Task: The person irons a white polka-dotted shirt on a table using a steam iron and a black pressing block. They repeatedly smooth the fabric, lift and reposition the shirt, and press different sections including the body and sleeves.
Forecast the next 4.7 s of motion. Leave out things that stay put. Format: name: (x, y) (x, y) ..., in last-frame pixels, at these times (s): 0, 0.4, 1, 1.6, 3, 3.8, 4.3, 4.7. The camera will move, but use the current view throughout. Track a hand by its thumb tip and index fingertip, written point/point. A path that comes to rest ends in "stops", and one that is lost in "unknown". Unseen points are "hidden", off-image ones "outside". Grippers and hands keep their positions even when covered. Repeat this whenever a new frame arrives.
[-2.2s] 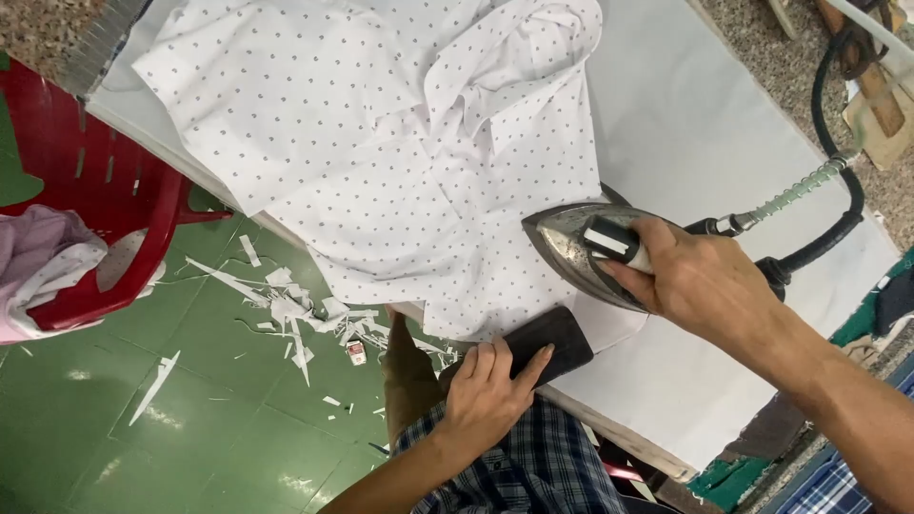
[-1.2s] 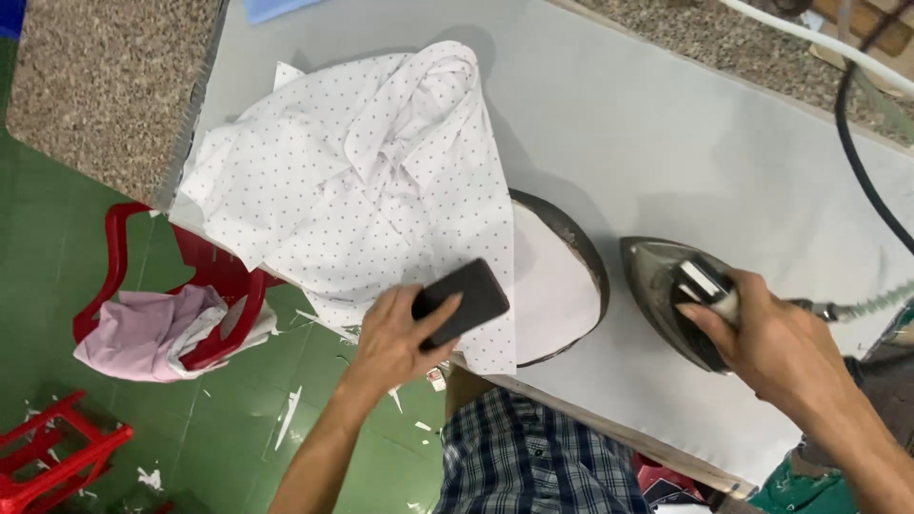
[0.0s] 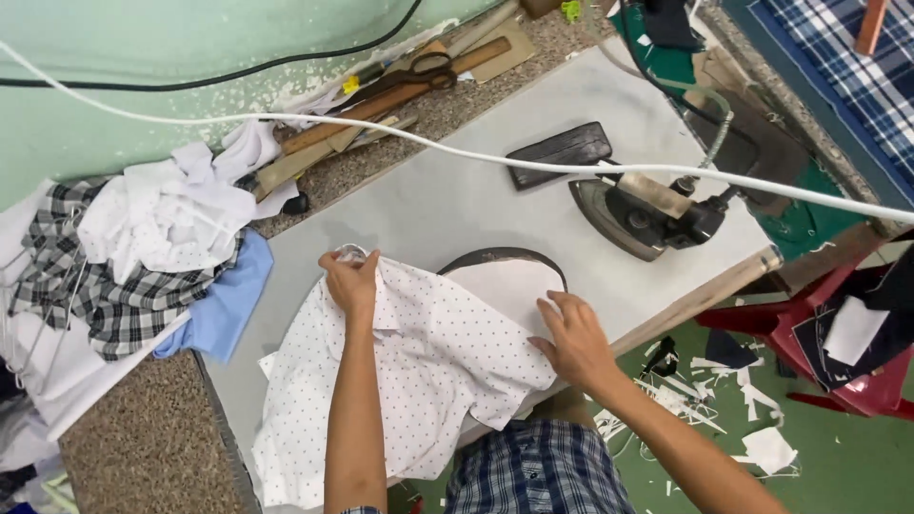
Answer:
white polka-dotted shirt: (393, 371) (381, 400) (126, 356) (378, 311) (378, 316) (373, 308) (361, 315) (361, 315)
steam iron: (643, 211) (643, 211) (643, 211) (643, 211) (643, 211) (638, 204) (648, 207) (508, 305)
oval white pressing pad with dark rim: (503, 297) (499, 302) (530, 322) stops
left hand: (374, 253)/(339, 252) (283, 396)/(271, 371) unknown
right hand: (534, 334)/(540, 298) (518, 356)/(517, 316) (374, 171)/(363, 188) (540, 272)/(520, 267) (550, 262)/(525, 258) (643, 228)/(658, 177) (624, 197)/(637, 190) (478, 291)/(505, 290)

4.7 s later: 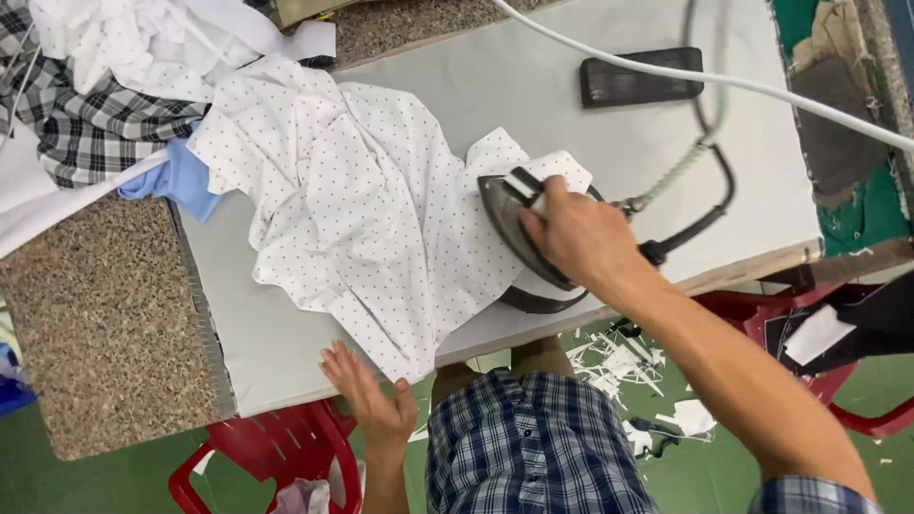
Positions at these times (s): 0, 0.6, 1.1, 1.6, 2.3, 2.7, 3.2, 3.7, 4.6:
white polka-dotted shirt: (364, 214) (364, 214) (374, 208) (398, 197) (398, 197) (398, 197) (387, 218) (383, 198) (368, 129)
steam iron: (546, 233) (542, 221) (581, 180) (739, 230) (753, 173) (732, 110) (747, 102) stops
black pressing block: (641, 79) (641, 79) (641, 79) (651, 75) (629, 96) (722, 10) stops
oval white pressing pad with dark rim: (543, 278) (543, 278) (543, 278) (543, 278) (543, 278) (543, 278) (543, 278) (539, 244) (628, 5)
left hand: (400, 382)/(353, 355) (462, 362)/(422, 320) (577, 261)/(521, 227) (650, 104)/(660, 55) (637, 125)/(642, 84) (533, 245)/(527, 221) (430, 370)/(399, 373) unknown
right hand: (527, 208)/(555, 214) (511, 193)/(549, 198) (568, 157)/(593, 151) (729, 205)/(746, 196) (747, 148)/(773, 137) (736, 78)/(760, 69) (630, 223)/(647, 181) (602, 228)/(609, 228) (647, 63)/(643, 71)

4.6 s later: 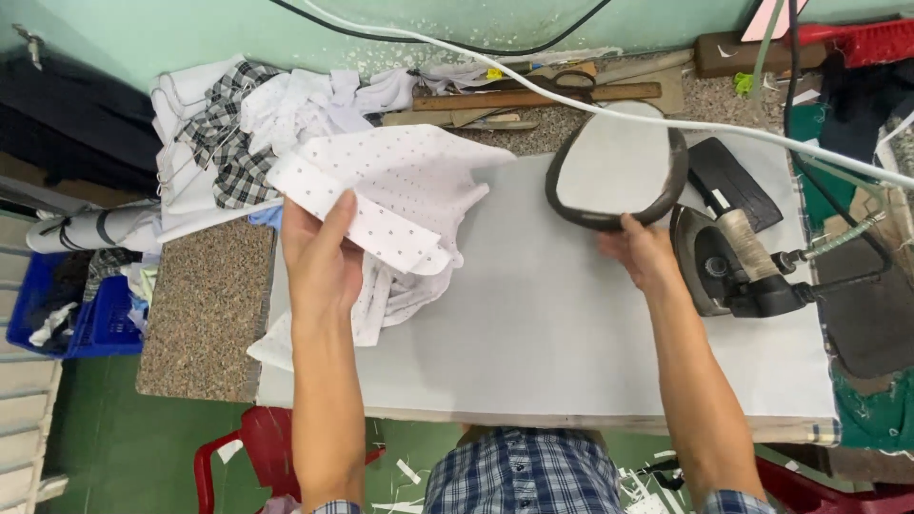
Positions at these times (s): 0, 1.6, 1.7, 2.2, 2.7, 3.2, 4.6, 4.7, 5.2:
white polka-dotted shirt: (386, 214) (320, 355) (369, 320) (502, 85) (485, 220) (480, 241) (477, 234) (473, 228) (472, 237)
oval white pressing pad with dark rim: (617, 166) (644, 160) stops
left hand: (347, 190)/(314, 165) (94, 310)/(13, 258) (180, 198)/(142, 169) (163, 73)/(147, 39) (313, 278)/(306, 265) (309, 336)/(292, 325) (343, 203)/(342, 206) (292, 228)/(277, 231) (346, 342)/(315, 333)
right hand: (627, 211)/(637, 216) (639, 343)/(622, 313) (700, 327)/(670, 294) outside (684, 337)/(658, 311) (635, 392)/(621, 363) (613, 266)/(620, 245) (611, 268)/(619, 247) (638, 319)/(678, 300)

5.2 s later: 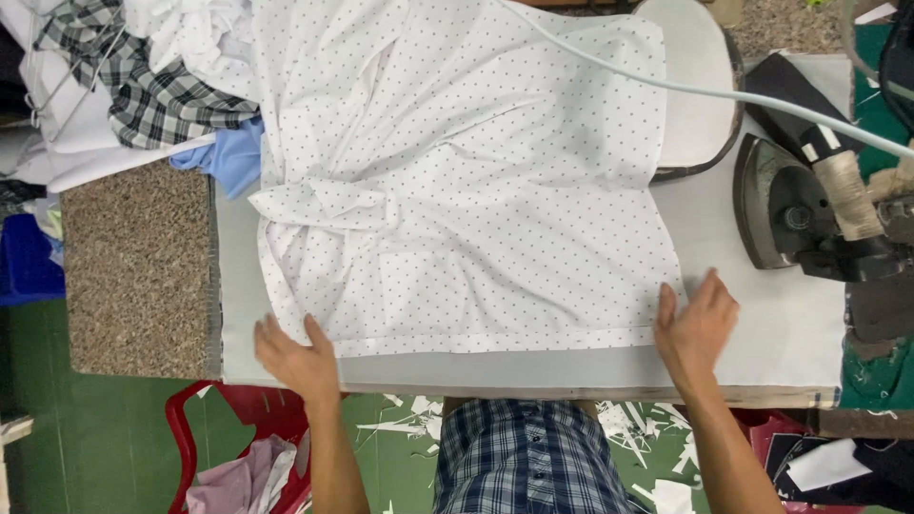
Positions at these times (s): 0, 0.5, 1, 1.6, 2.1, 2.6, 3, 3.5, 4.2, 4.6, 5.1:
white polka-dotted shirt: (464, 186) (470, 205) (464, 206) (466, 217) stops
steam iron: (807, 211) (807, 211) (807, 211) (807, 211) (807, 211) (807, 211) (803, 209) (749, 249) (352, 376) (344, 380) (346, 384)
black pressing block: (793, 103) (793, 103) (793, 103) (780, 93) (882, 0) (447, 347) (673, 334) (687, 326) stops
left hand: (319, 319)/(280, 314) (276, 328)/(273, 332) (451, 283)/(446, 255) (556, 301)/(537, 255) (681, 478)/(677, 444) (459, 345)/(479, 337) (677, 373)/(669, 320) (443, 342)/(417, 316) (297, 367)/(287, 344) (281, 374)/(271, 348) (267, 380)/(264, 347)
right hand: (656, 287)/(705, 268) (686, 342)/(688, 370) (560, 254)/(571, 220) (780, 99)/(804, 42) (844, 39)/outside (695, 329)/(747, 285) (833, 220)/(852, 191) (755, 238)/(771, 217) (331, 391)/(349, 364) (316, 392)/(334, 365) (372, 403)/(332, 378)

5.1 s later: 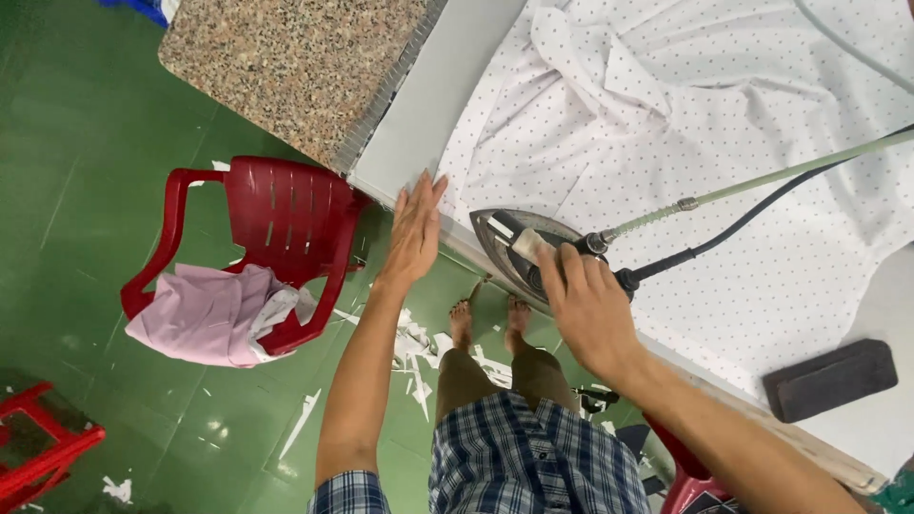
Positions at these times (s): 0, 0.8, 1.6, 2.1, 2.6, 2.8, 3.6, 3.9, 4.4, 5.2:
steam iron: (536, 260) (581, 280) (667, 330) (612, 295) (695, 341) (705, 342) (719, 338) (793, 391) (824, 405) (742, 362)
black pressing block: (828, 380) (828, 380) (828, 380) (828, 380) (843, 377) (863, 371) (536, 264) (583, 291) (601, 301) (519, 245)
left hand: (436, 209)/(437, 173) (475, 212)/(436, 171) (479, 216)/(433, 173) (469, 220)/(434, 182) (888, 457)/(883, 427) (861, 458)/(880, 436) (554, 308)/(572, 274) (610, 332)/(653, 301) (635, 341)/(669, 314) (539, 289)/(578, 240)
right hand: (549, 293)/(544, 246) (551, 287)/(575, 276) (635, 339)/(653, 321) (577, 301)/(602, 279) (661, 344)/(677, 327) (671, 347)/(682, 324) (672, 349)/(694, 340) (753, 396)/(770, 389) (819, 450)/(836, 414) (699, 372)/(725, 358)

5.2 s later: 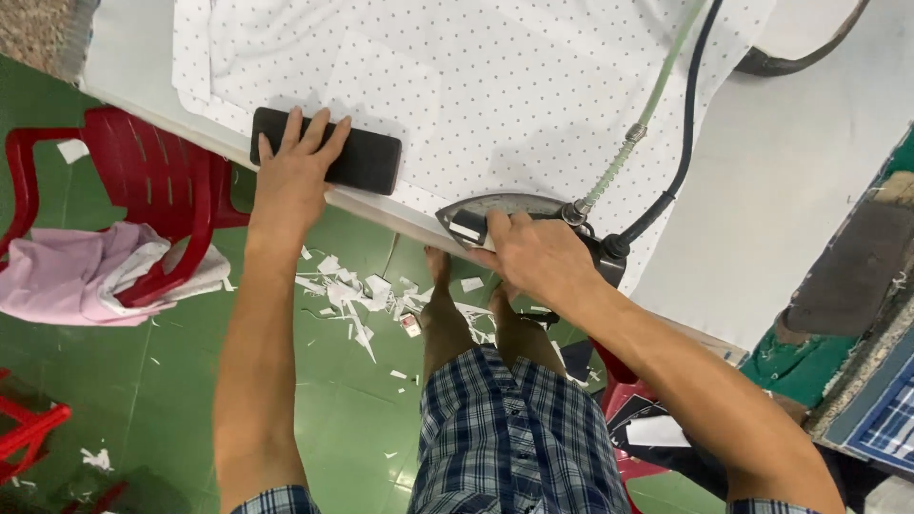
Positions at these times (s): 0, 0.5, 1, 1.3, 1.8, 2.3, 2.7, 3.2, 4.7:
steam iron: (521, 236) (659, 289) (579, 224) (512, 81) (563, 93) (656, 149) (778, 235) (849, 238) (670, 235)
black pressing block: (326, 150) (495, 229) (410, 89) (385, 53) (388, 49) (385, 59) (514, 147) (652, 171) (479, 179)
left hand: (328, 191)/(353, 126) (473, 264)/(524, 210) (430, 116)/(426, 68) (414, 70)/(398, 17) (419, 75)/(406, 20) (422, 83)/(379, 26) (528, 180)/(554, 146) (647, 201)/(685, 178) (471, 214)/(513, 158)
right hand: (478, 254)/(508, 235) (617, 303)/(643, 272) (548, 232)/(564, 199) (475, 55)/(507, 44) (528, 59)/(557, 78) (625, 113)/(650, 134) (775, 196)/(800, 211) (799, 282)/(876, 270) (633, 248)/(660, 230)

